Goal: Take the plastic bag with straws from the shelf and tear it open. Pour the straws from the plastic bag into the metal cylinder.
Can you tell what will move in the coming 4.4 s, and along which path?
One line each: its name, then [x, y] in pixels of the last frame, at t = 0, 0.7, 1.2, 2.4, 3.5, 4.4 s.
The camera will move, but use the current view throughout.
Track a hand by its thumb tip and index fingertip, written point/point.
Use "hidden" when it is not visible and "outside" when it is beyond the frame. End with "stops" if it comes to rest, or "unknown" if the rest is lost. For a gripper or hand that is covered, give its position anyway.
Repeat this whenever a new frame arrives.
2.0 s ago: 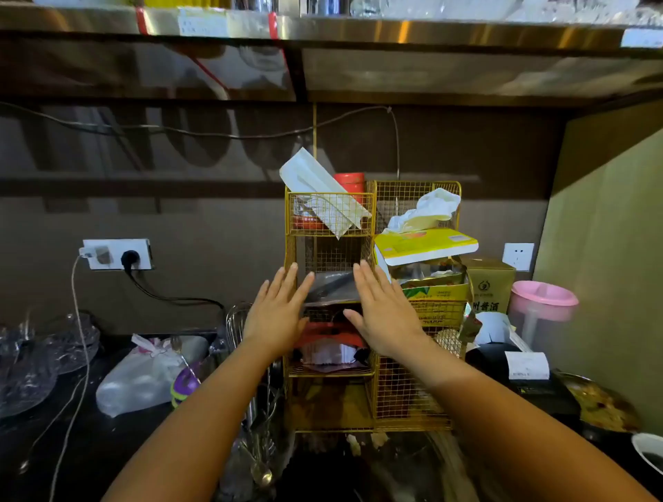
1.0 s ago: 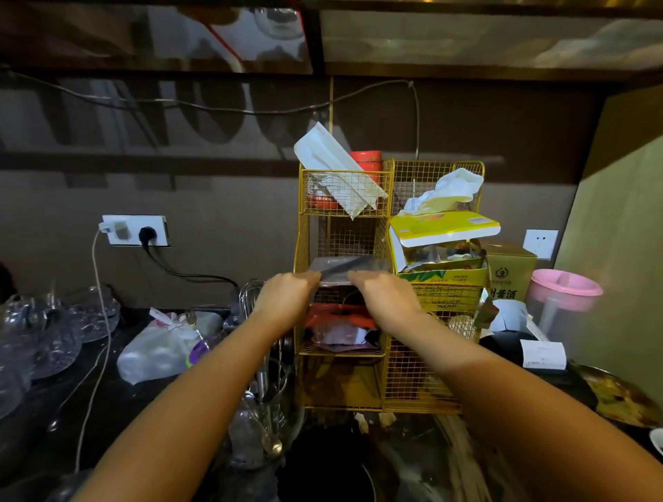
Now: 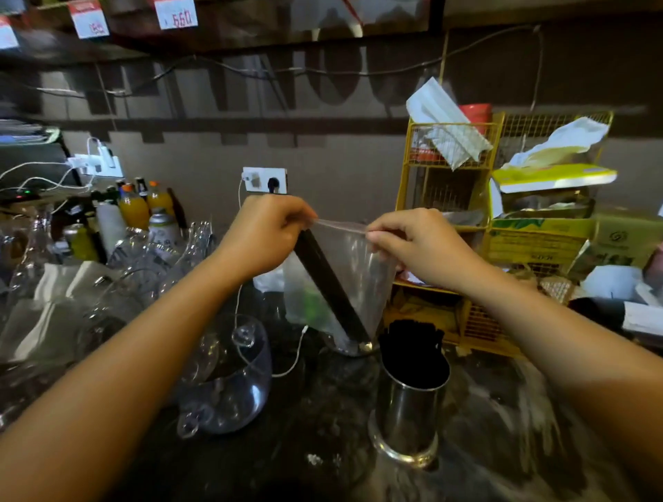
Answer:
clear plastic zip bag: [337, 282] [361, 419] [358, 413] [344, 395] [334, 384] [352, 371]
bundle of black straws: [331, 287] [346, 430] [351, 438] hidden [323, 368] [363, 361]
left hand: [299, 215]/[316, 212] [336, 369]/[346, 376] [358, 391]/[352, 423] [348, 357]/[342, 387] [284, 349]/[288, 379] [371, 347]/[342, 351]
right hand: [364, 229]/[361, 243] [348, 404]/[373, 416] [351, 412]/[366, 425] [335, 368]/[333, 389] [383, 366]/[396, 368] [366, 347]/[337, 347]

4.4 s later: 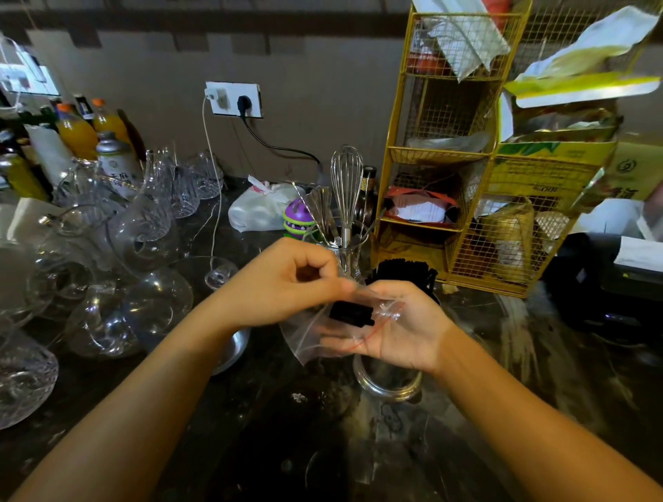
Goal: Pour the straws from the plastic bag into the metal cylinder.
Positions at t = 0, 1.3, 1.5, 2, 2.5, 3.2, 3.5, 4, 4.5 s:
clear plastic zip bag: [337, 324] [424, 197] [427, 210] [429, 201] [437, 184] [432, 177] [421, 132] [323, 172] [295, 297]
bundle of black straws: [350, 314] [403, 190] [407, 209] [412, 266] hidden hidden hidden hidden hidden
left hand: [360, 298]/[325, 302] [406, 190]/[410, 175] [410, 208]/[418, 189] [413, 205]/[417, 178] [402, 175]/[412, 165] [398, 170]/[406, 155] [373, 162]/[382, 159] [277, 239]/[277, 235] [256, 323]/[263, 304]
right hand: [353, 294]/[319, 295] [420, 236]/[426, 210] [420, 250]/[422, 230] [429, 237]/[431, 222] [440, 220]/[435, 215] [447, 204]/[440, 201] [438, 159]/[427, 161] [360, 184]/[345, 195] [329, 291]/[321, 303]

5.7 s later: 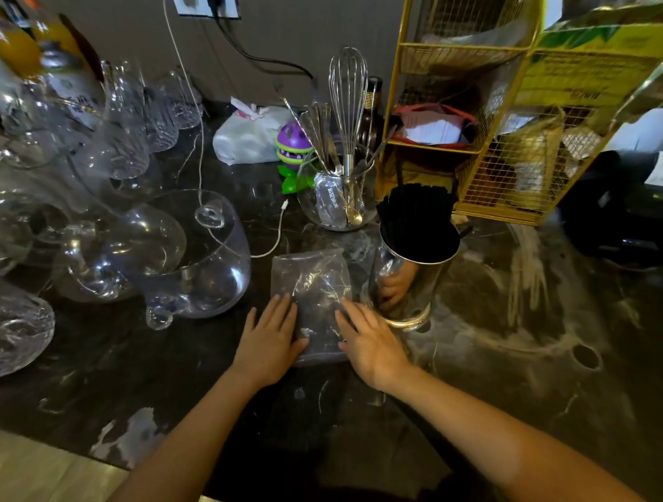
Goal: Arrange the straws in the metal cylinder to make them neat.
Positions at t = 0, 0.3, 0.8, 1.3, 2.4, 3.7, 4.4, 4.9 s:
clear plastic zip bag: [313, 305] [312, 311] [320, 317] [347, 305] stops
small bunch of black straws: hidden hidden hidden hidden [477, 168] [510, 80] hidden hidden
left hand: [307, 335]/[294, 297] [307, 347]/[292, 302] [322, 291]/[303, 247] [395, 192]/[390, 159] [488, 151]/[482, 159] [463, 174]/[503, 122] [452, 201]/[455, 179] [431, 203]/[435, 190]
right hand: [339, 337]/[336, 302] [336, 343]/[343, 302] [327, 312]/[335, 263] [453, 179]/[473, 119] [482, 120]/[481, 112] [517, 46]/[517, 26] [428, 219]/[423, 216] [435, 230]/[429, 208]

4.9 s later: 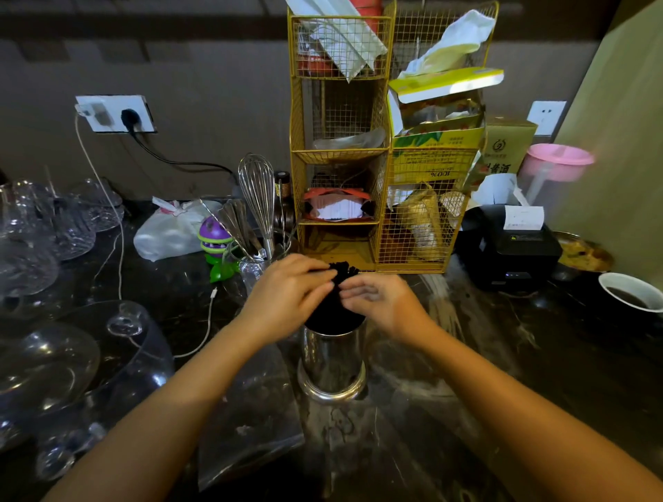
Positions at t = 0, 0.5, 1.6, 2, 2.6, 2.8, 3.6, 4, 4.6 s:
pair of black straws: hidden hidden [340, 250] [348, 233] [381, 138] [351, 163] [322, 193] [347, 252] hidden
left hand: [330, 281]/[334, 269] [346, 256]/[352, 246] [351, 217]/[355, 218] [364, 178]/[371, 178] [362, 186]/[371, 201] [319, 161]/[342, 166] [334, 174]/[348, 172] [364, 263]/[361, 277] [341, 304]/[343, 289]
right hand: [342, 303]/[335, 283] [370, 297]/[375, 279] [360, 247]/[357, 236] [344, 203]/[347, 208] [424, 98]/[421, 104] [417, 149]/[413, 144] [349, 208]/[347, 176] [339, 224]/[325, 190] [344, 299]/[337, 288]

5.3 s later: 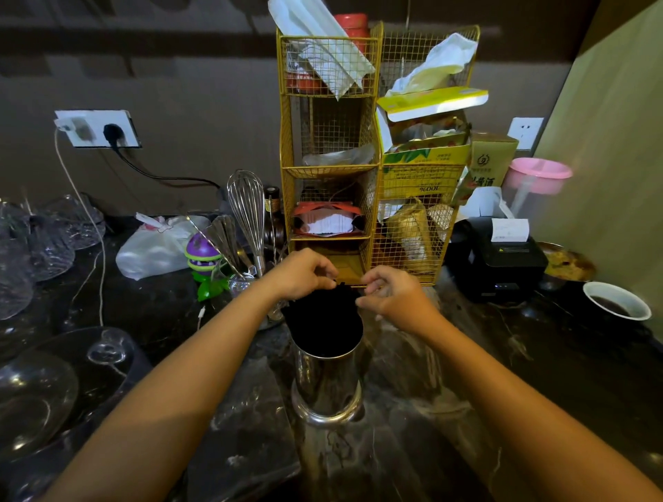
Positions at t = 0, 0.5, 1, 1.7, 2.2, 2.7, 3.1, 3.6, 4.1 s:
pair of black straws: hidden [344, 297] [346, 268] [359, 190] [310, 166] [302, 186] [324, 243] hidden hidden
left hand: [335, 285]/[340, 276] [338, 287]/[339, 285] [344, 237]/[343, 235] [348, 140]/[352, 145] [290, 150]/[294, 127] [297, 155]/[311, 151] [334, 229]/[350, 225] [338, 295]/[328, 296] [332, 314]/[337, 281]
right hand: [353, 299]/[357, 283] [349, 295]/[352, 292] [352, 240]/[362, 238] [371, 128]/[377, 119] [386, 197]/[388, 193] [335, 224]/[329, 232] [325, 197]/[329, 133] [316, 295]/[319, 238] [315, 326]/[327, 278]

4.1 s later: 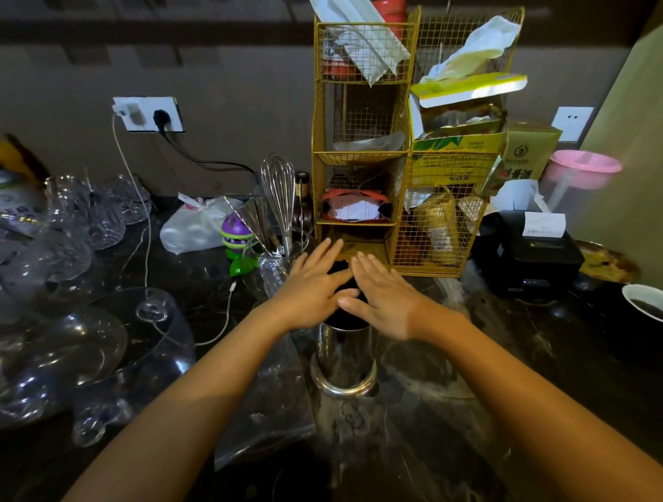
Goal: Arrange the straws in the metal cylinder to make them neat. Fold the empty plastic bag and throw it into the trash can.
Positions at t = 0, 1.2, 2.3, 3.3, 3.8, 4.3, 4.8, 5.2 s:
clear plastic zip bag: [265, 404] [258, 393] [253, 410] [253, 407] [253, 403] [254, 402] [254, 421] [249, 429]
left hand: [353, 290]/[360, 260] [229, 449]/[233, 412] [217, 401]/[219, 407] [238, 452]/[245, 404] [236, 430]/[246, 392] [228, 428]/[239, 402] [225, 422]/[226, 424] [229, 429]/[222, 414]
right hand: [336, 298]/[350, 257] [317, 424]/[287, 401] [286, 378]/[292, 381] [277, 436]/[255, 399] [278, 420]/[253, 388] [272, 416]/[270, 407] [273, 406]/[278, 406] [274, 410]/[277, 403]

